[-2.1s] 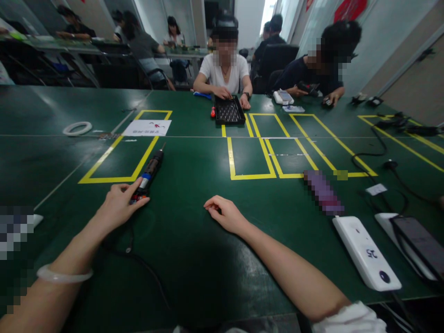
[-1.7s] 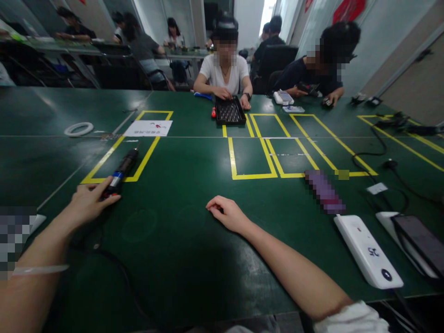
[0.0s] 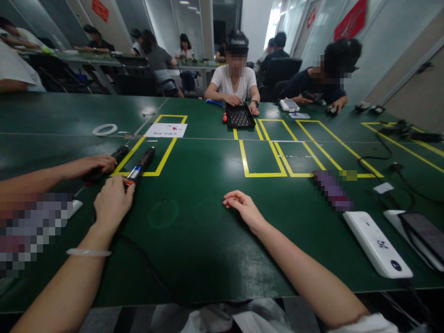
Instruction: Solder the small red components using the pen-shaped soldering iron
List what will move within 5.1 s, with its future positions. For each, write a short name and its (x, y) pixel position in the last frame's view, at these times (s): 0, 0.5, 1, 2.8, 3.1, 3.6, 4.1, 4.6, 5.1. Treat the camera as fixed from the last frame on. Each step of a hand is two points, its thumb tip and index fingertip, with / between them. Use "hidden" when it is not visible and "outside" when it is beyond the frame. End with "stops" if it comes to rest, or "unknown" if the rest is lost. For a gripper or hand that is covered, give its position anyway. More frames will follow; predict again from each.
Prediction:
black and blue pen-shaped corded tool: (140, 166) (134, 175) (134, 175) (139, 172) (138, 172) (184, 179) (217, 190) stops
small red component: (129, 183) (217, 198) (222, 207) (219, 211) (218, 212) (219, 210) stops
left hand: (136, 183)/(128, 183) (218, 200)/(221, 192) (223, 212)/(224, 207) (141, 188)/(130, 175) (142, 189)/(132, 176) (190, 197)/(182, 180) (220, 215)/(218, 191) stops
right hand: (227, 199)/(226, 198) (222, 211)/(222, 198) (224, 205)/(223, 210) (220, 212)/(220, 209) (220, 212)/(220, 209) (219, 212)/(222, 209) (221, 210)/(224, 207) stops

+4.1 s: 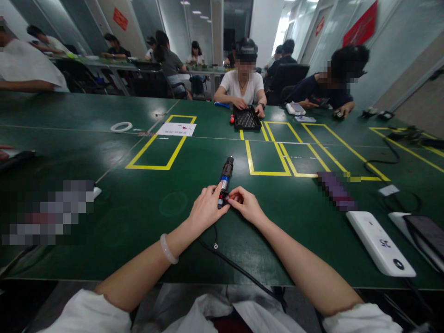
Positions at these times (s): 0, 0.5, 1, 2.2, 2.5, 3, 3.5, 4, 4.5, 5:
black and blue pen-shaped corded tool: (225, 179) (226, 178) (226, 179) (148, 163) (145, 161) stops
left hand: (227, 204)/(226, 182) (227, 204)/(226, 183) (228, 202)/(225, 184) (150, 175)/(141, 165) (147, 178)/(139, 168) (149, 171)/(144, 170) (227, 194)/(227, 189) (229, 202)/(226, 198) (230, 203)/(230, 199) (227, 203)/(229, 201)

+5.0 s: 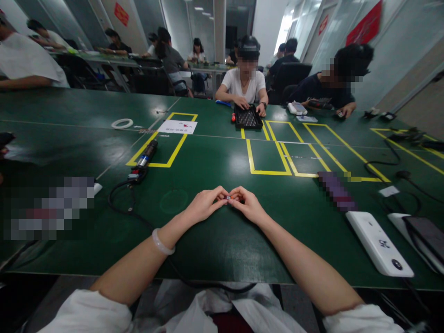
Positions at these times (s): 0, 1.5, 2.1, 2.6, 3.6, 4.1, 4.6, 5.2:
black and blue pen-shaped corded tool: (144, 159) (151, 160) (214, 172) (229, 179) (230, 179) (231, 180) (231, 179) (175, 161)
left hand: (228, 202)/(229, 199) (160, 174)/(148, 167) (214, 193)/(210, 177) (226, 204)/(226, 184) (229, 205)/(227, 185) (229, 206)/(227, 185) (226, 201)/(227, 182) (175, 178)/(169, 165)

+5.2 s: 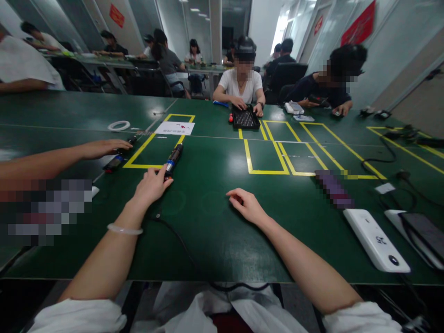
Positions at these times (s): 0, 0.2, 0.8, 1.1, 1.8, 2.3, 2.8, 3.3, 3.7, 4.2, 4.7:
black and blue pen-shaped corded tool: (171, 163) (157, 161) (150, 160) stops
small red component: hidden hidden hidden (146, 177) (189, 187) (225, 196) (227, 198) (228, 197) (227, 198) (225, 199) (224, 201)
left hand: (172, 179)/(167, 166) (158, 176)/(151, 165) (151, 177)/(145, 170) (150, 178)/(144, 175) (162, 168)/(160, 167) (226, 202)/(227, 196) (227, 203)/(227, 199) (228, 202)/(229, 198) (223, 196)/(225, 194) (150, 173)/(140, 171) (158, 178)/(146, 171)

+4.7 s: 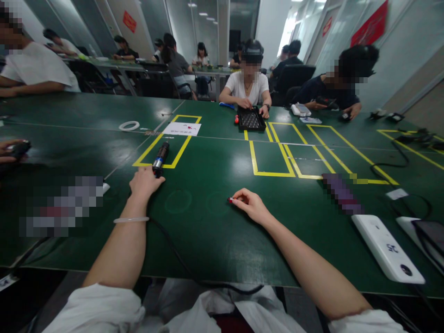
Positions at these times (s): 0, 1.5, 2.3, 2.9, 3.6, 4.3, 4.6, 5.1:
black and blue pen-shaped corded tool: (160, 160) (236, 180) (237, 178) (174, 161) (152, 160) stops
small red component: (230, 201) (230, 202) hidden hidden hidden hidden (215, 187) (231, 202)
left hand: (166, 176)/(155, 170) (229, 206)/(229, 189) (228, 201)/(228, 183) (174, 176)/(165, 168) (153, 176)/(145, 169) (166, 168)/(163, 165) (216, 190)/(220, 186) (230, 205)/(230, 200)

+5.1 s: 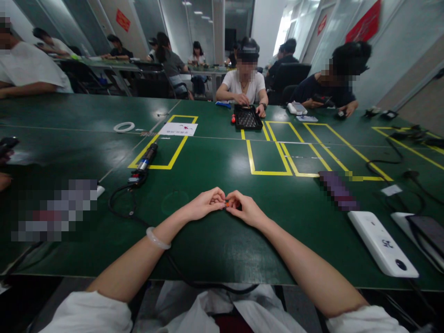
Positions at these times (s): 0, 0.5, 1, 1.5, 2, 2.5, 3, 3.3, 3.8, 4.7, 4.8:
black and blue pen-shaped corded tool: (145, 162) (145, 162) (145, 162) (145, 162) (143, 163) (159, 164) (221, 176) (231, 181) (231, 182) (180, 163) (174, 163)
left hand: (226, 206)/(226, 200) (227, 207)/(229, 203) (227, 205)/(228, 201) (204, 179)/(205, 178) (149, 174)/(139, 170) (167, 178)/(158, 173) (219, 198)/(216, 182) (228, 207)/(228, 187) (230, 207)/(229, 187) (180, 179)/(178, 166) (175, 178)/(172, 165)
right hand: (228, 210)/(226, 203) (229, 203)/(231, 203) (229, 202)/(230, 204) (229, 203)/(229, 201) (229, 204)/(229, 202) (228, 204)/(229, 202) (230, 204)/(232, 203) (230, 206)/(232, 205) (230, 201)/(231, 205) stops

